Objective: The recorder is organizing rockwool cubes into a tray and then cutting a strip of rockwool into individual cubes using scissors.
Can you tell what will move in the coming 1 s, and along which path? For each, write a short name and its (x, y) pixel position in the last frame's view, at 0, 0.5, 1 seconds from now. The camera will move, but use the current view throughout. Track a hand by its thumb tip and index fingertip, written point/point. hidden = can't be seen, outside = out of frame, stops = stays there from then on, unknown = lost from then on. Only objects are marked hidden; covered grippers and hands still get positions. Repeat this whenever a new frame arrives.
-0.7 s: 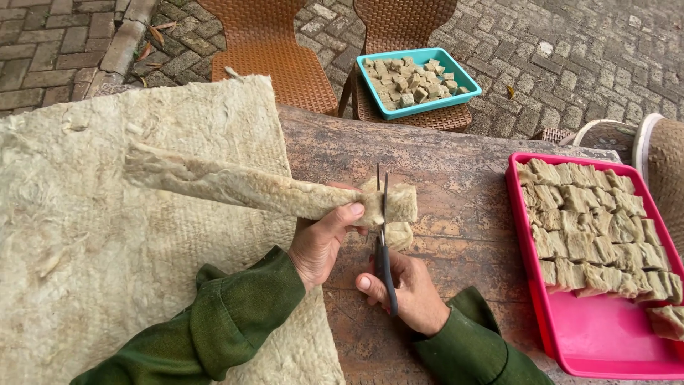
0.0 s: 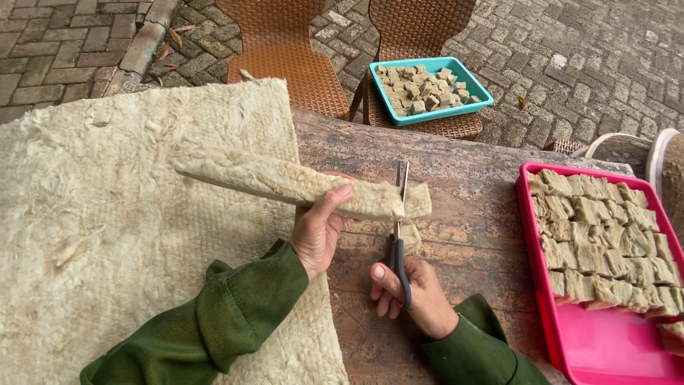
long rockwool strip: (294, 184) (287, 178) (280, 180)
black-handled scissors: (399, 237) (398, 239) (385, 255)
small rockwool cube: (418, 200) (445, 198) (445, 198)
left hand: (344, 192)/(346, 190) (343, 187)/(343, 177) (337, 174)/(338, 170)
right hand: (378, 267)/(381, 284) (375, 266)/(378, 292) (372, 289)/(364, 295)

